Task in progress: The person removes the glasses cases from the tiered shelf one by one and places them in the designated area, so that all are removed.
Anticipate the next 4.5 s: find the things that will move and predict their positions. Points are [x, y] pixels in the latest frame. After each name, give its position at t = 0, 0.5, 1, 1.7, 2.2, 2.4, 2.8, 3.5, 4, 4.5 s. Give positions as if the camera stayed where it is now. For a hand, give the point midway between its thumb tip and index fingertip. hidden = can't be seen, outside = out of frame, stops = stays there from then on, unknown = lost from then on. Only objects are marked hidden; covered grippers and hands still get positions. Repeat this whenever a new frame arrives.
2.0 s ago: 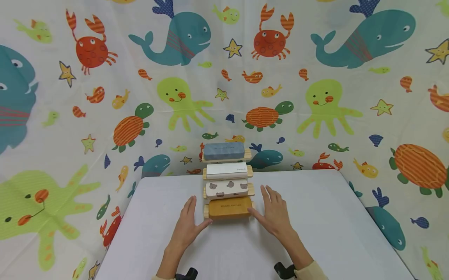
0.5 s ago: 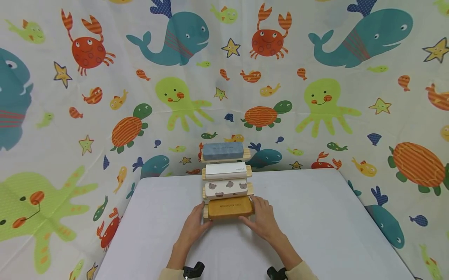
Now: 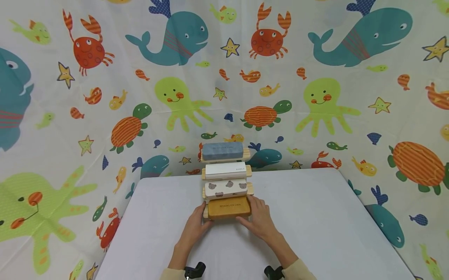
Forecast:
mustard yellow glasses case: [229, 206] [229, 206] [228, 207] [228, 208] [228, 209] [228, 209] [229, 209] [231, 209] [236, 209] [247, 207]
right hand: [238, 207] [237, 208] [236, 209] [235, 210] [235, 210] [235, 211] [235, 210] [237, 210] [243, 210] [252, 209]

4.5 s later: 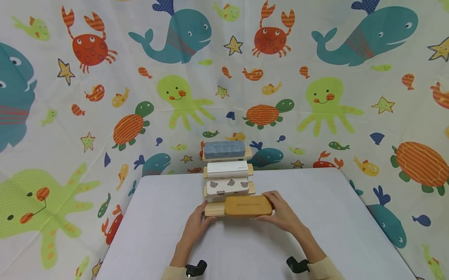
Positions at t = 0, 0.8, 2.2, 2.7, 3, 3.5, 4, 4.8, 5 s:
mustard yellow glasses case: [248, 205] [269, 201] [288, 190] stops
right hand: [254, 207] [275, 203] [295, 194] stops

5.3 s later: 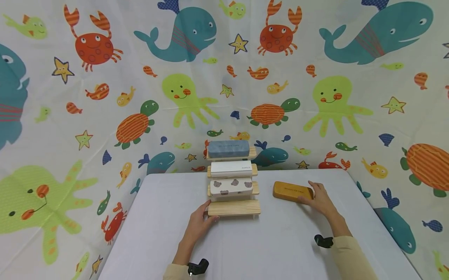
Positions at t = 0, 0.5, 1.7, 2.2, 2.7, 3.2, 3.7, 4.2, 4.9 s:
right hand: [301, 190] [301, 188] [296, 184] [293, 183] [289, 183] [283, 184] [277, 185] [270, 187] [257, 188]

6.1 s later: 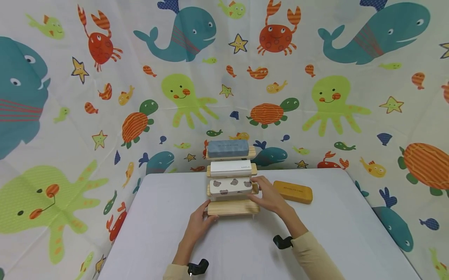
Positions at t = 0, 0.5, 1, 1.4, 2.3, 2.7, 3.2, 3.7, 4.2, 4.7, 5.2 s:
right hand: [245, 189] [244, 191] [241, 193] [237, 189] [237, 189] [234, 189] [234, 189] [233, 189] [233, 191] [236, 191] [241, 191]

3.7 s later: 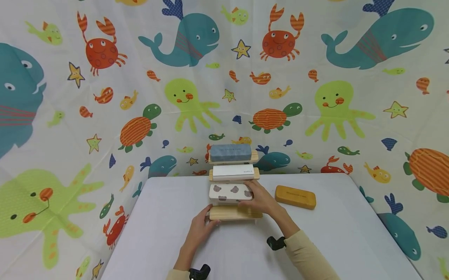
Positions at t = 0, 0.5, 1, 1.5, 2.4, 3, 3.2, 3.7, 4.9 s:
white bear-patterned glasses case: [231, 192] [230, 194] [233, 194] [238, 194] [251, 192] [263, 191] [267, 191] [278, 194] [292, 207]
right hand: [236, 193] [235, 195] [238, 196] [244, 196] [258, 195] [269, 194] [274, 195] [286, 199] [298, 212]

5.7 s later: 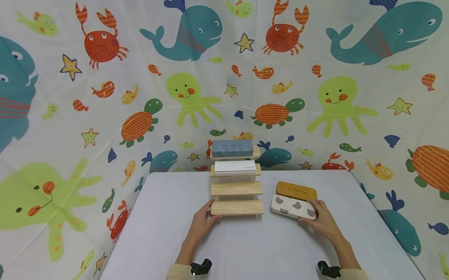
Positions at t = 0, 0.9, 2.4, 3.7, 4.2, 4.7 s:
right hand: [300, 212] [302, 213] [305, 213] [306, 208] [305, 203] [303, 199]

